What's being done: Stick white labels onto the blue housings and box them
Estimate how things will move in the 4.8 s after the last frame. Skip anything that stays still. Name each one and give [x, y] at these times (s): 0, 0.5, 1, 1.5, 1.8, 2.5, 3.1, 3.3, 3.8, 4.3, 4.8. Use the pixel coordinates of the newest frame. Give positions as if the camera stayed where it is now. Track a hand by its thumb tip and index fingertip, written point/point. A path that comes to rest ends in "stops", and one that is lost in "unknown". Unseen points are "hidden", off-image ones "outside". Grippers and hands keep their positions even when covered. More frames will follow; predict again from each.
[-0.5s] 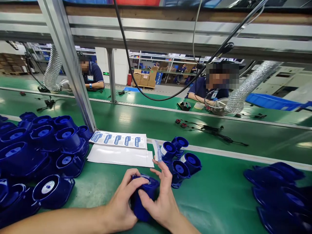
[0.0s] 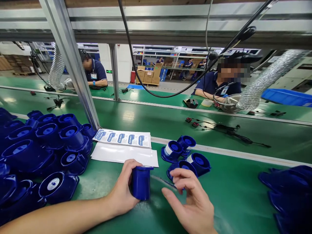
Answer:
white and blue label: [163, 182] [164, 181] [153, 188] stops
right hand: [165, 185]/[175, 190] [167, 181]/[177, 191] [156, 186]/[166, 198] stops

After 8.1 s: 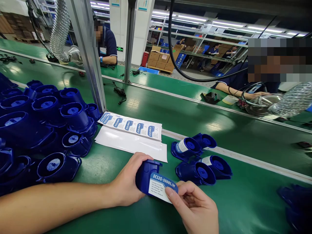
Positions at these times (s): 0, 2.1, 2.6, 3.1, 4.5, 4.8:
blue plastic housing: [148, 177] [149, 177] [148, 179] [158, 189] [154, 180] [154, 182]
white and blue label: [163, 187] hidden [159, 186] [165, 197] [159, 178] [159, 182]
left hand: [149, 187]/[155, 162] [149, 187]/[154, 162] [153, 192]/[153, 166] [157, 195]/[162, 178] [154, 189]/[153, 166] [154, 192]/[155, 172]

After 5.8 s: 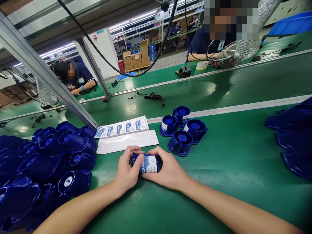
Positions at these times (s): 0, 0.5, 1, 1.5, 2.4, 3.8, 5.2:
left hand: [142, 155]/[141, 151] [141, 155]/[141, 153] [133, 153]/[138, 148] [155, 179]/[145, 149] [152, 169]/[145, 147] [148, 170]/[144, 152] [152, 171]/[149, 157]
right hand: [144, 175]/[149, 158] [142, 172]/[149, 159] [143, 174]/[148, 157] [157, 169]/[148, 151] [158, 160]/[154, 166] [149, 171]/[152, 155] [152, 173]/[159, 160]

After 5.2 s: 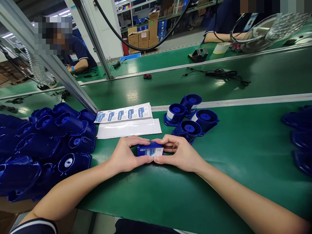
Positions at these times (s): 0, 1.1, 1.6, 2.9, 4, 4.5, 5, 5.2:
white and blue label: [154, 153] [153, 157] [152, 154] [153, 158] [153, 160] [152, 157] [153, 155] [152, 164]
left hand: [153, 159]/[152, 144] [150, 144]/[152, 135] [147, 141]/[148, 134] [145, 149]/[148, 135] [146, 151]/[149, 134] [143, 150]/[147, 131] [144, 153]/[149, 133] [146, 158]/[151, 136]
right hand: [154, 161]/[162, 148] [152, 143]/[157, 145] [146, 164]/[148, 148] [145, 167]/[143, 143] [146, 150]/[147, 149] [144, 161]/[140, 143] [142, 162]/[142, 152] [142, 156]/[145, 153]

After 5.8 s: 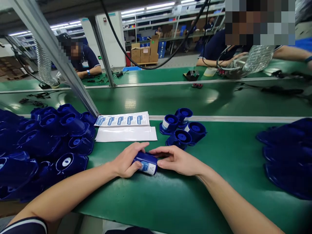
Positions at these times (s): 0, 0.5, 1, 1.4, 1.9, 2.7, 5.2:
blue plastic housing: [146, 163] [148, 150] [140, 155] [140, 154] [142, 153] [142, 153] outside
white and blue label: [148, 168] [149, 154] [138, 160] [137, 159] [139, 156] [142, 155] hidden
left hand: [142, 166]/[150, 144] [134, 150]/[136, 131] [138, 151]/[139, 140] [141, 151]/[138, 139] [146, 164]/[134, 131] [147, 164]/[137, 139] unknown
right hand: [155, 165]/[148, 153] [158, 151]/[147, 136] [147, 160]/[146, 136] [145, 159]/[147, 136] [146, 158]/[147, 136] [149, 154]/[143, 140] outside

